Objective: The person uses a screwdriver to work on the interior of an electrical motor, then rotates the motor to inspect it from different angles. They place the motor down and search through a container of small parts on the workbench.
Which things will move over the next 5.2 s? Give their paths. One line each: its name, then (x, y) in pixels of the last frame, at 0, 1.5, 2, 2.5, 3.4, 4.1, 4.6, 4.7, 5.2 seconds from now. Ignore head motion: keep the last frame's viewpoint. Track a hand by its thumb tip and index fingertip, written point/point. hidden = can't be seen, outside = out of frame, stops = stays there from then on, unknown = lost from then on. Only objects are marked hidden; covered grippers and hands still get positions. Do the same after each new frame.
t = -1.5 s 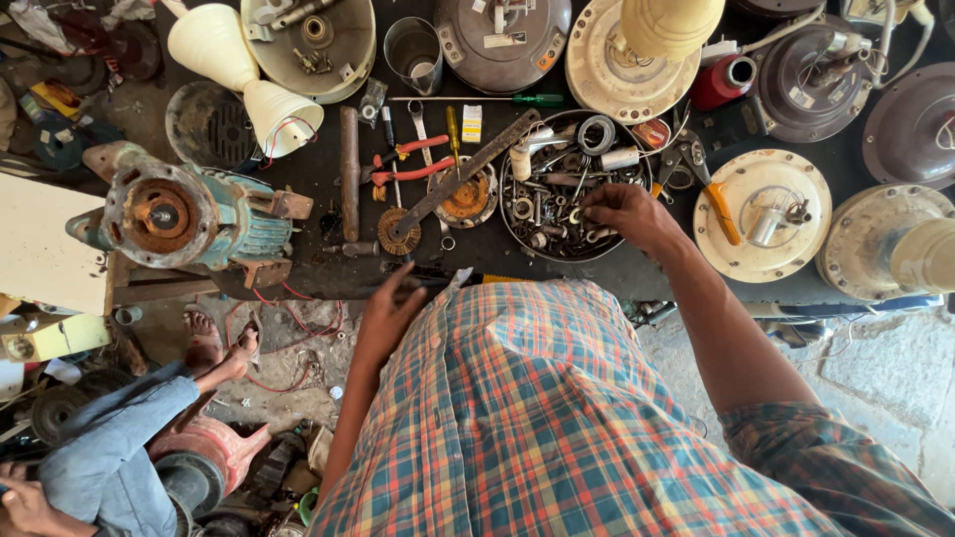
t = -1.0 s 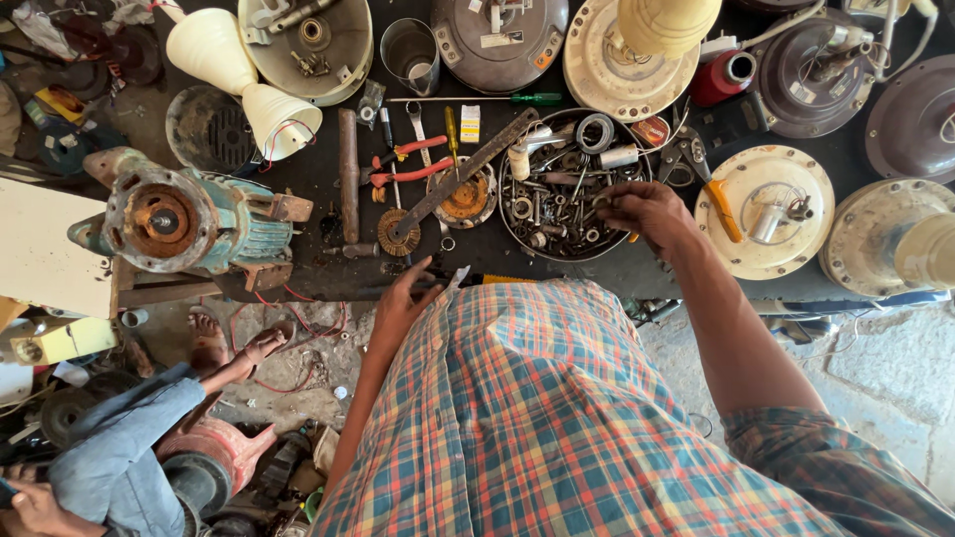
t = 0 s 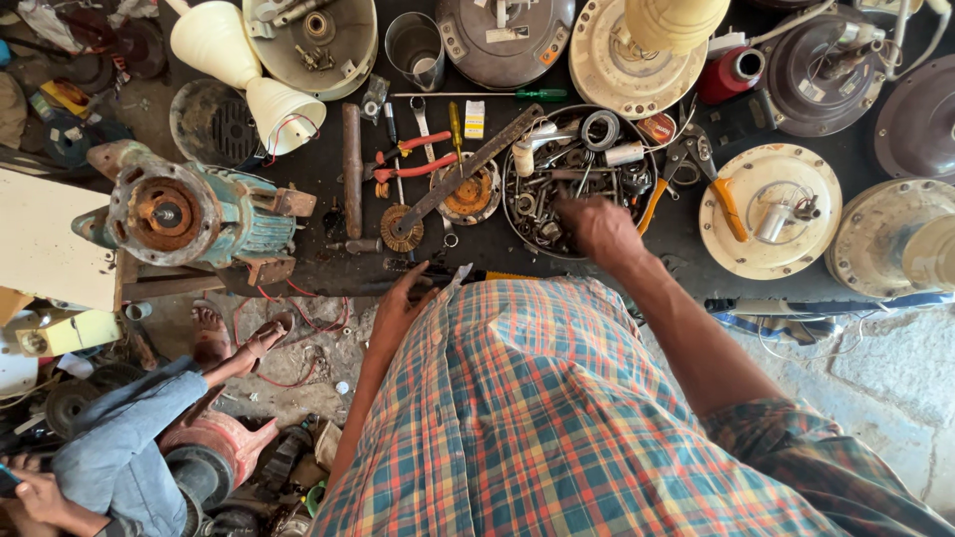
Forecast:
left hand: (437, 292)/(426, 263) (407, 287)/(410, 257) (409, 287)/(410, 262) (406, 284)/(404, 260) (414, 280)/(413, 256) (403, 296)/(410, 264) (408, 311)/(421, 287) (411, 312)/(422, 288) (415, 307)/(414, 283)
right hand: (566, 214)/(554, 210) (571, 245)/(562, 222) (536, 204)/(539, 190) (580, 194)/(571, 180) (563, 174)/(558, 152) (569, 231)/(538, 209) (578, 216)/(565, 187) (557, 221)/(544, 202) (535, 226)/(523, 213)

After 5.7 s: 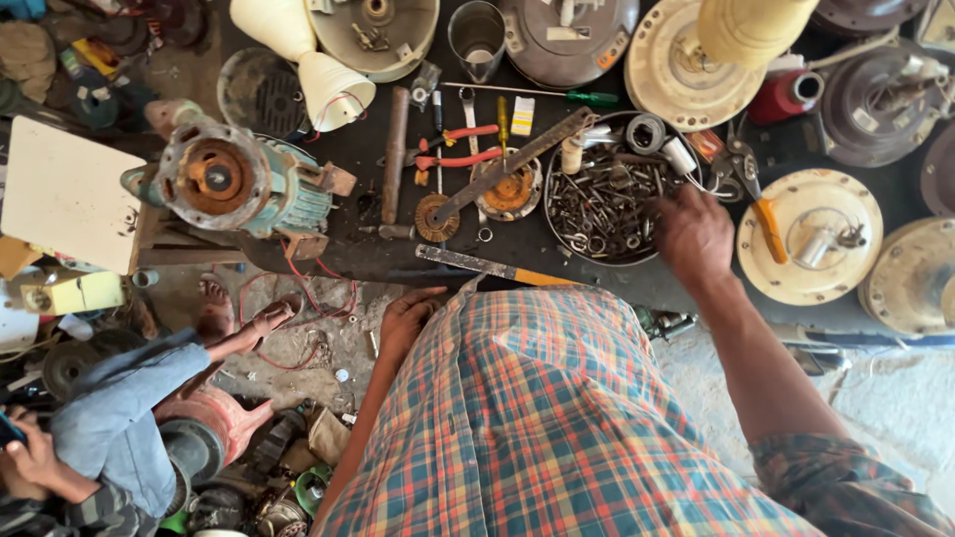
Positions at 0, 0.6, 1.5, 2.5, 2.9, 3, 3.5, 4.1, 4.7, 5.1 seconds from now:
right hand: (656, 223)/(652, 212) (602, 252)/(595, 237) (592, 256)/(586, 235) (611, 261)/(604, 240) (590, 275)/(572, 227) (604, 272)/(585, 237) (578, 284)/(567, 242) (574, 279)/(585, 228) (627, 244)/(634, 205) (592, 267)/(592, 247)

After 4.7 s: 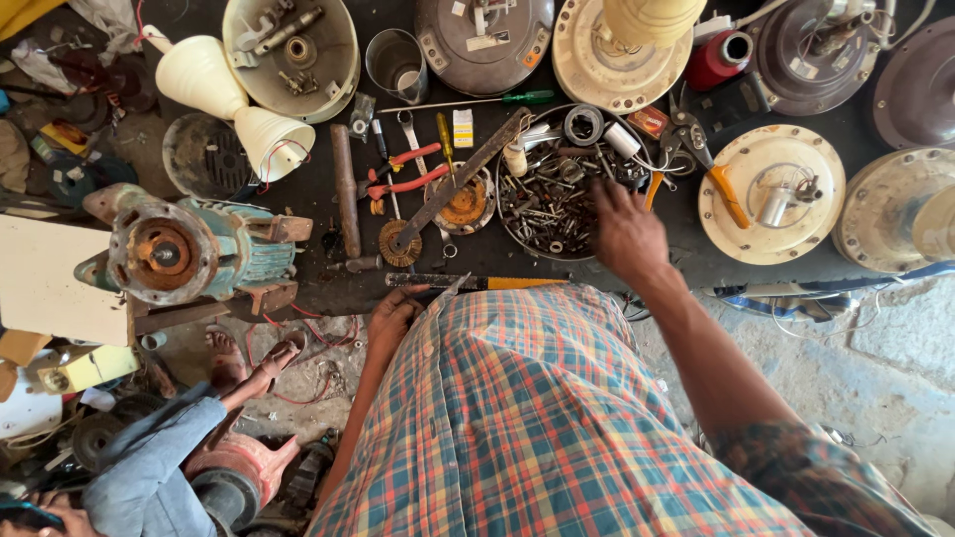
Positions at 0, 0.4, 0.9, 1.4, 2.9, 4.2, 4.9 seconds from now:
short dark metal fitting: hidden hidden hidden hidden (405, 278) (422, 274) (431, 268)
left hand: (411, 309)/(425, 289) (410, 310)/(424, 286) (409, 309)/(420, 283) (416, 306)/(417, 280) (400, 268)/(421, 261) (422, 259)/(433, 245) (425, 264)/(433, 243)
right hand: (600, 226)/(600, 185) (570, 254)/(567, 234) (626, 214)/(630, 177) (577, 238)/(562, 220) (626, 215)/(633, 190) (636, 215)/(631, 207) (630, 234)/(628, 223)

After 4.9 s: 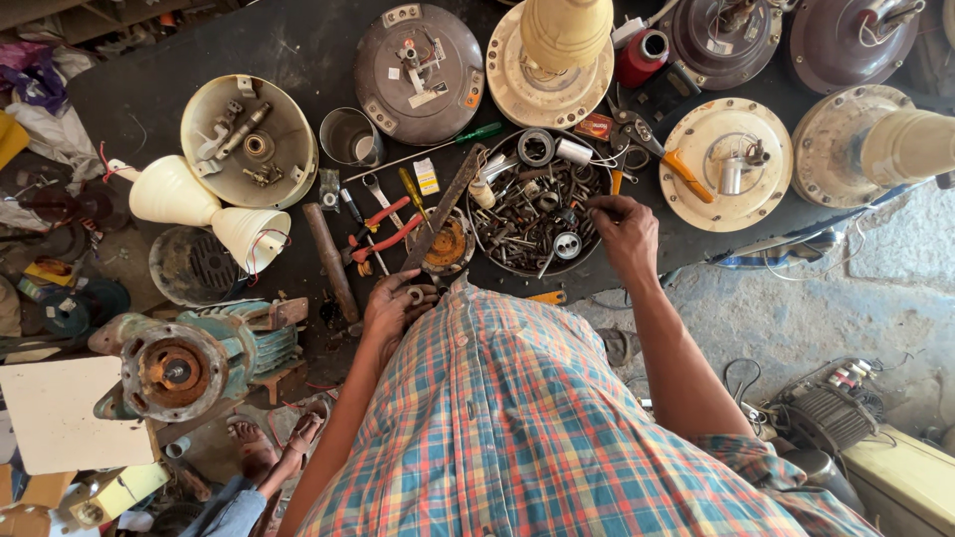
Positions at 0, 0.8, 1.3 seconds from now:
right hand: (599, 217)/(595, 207) (584, 232)/(578, 178) (577, 272)/(561, 233)

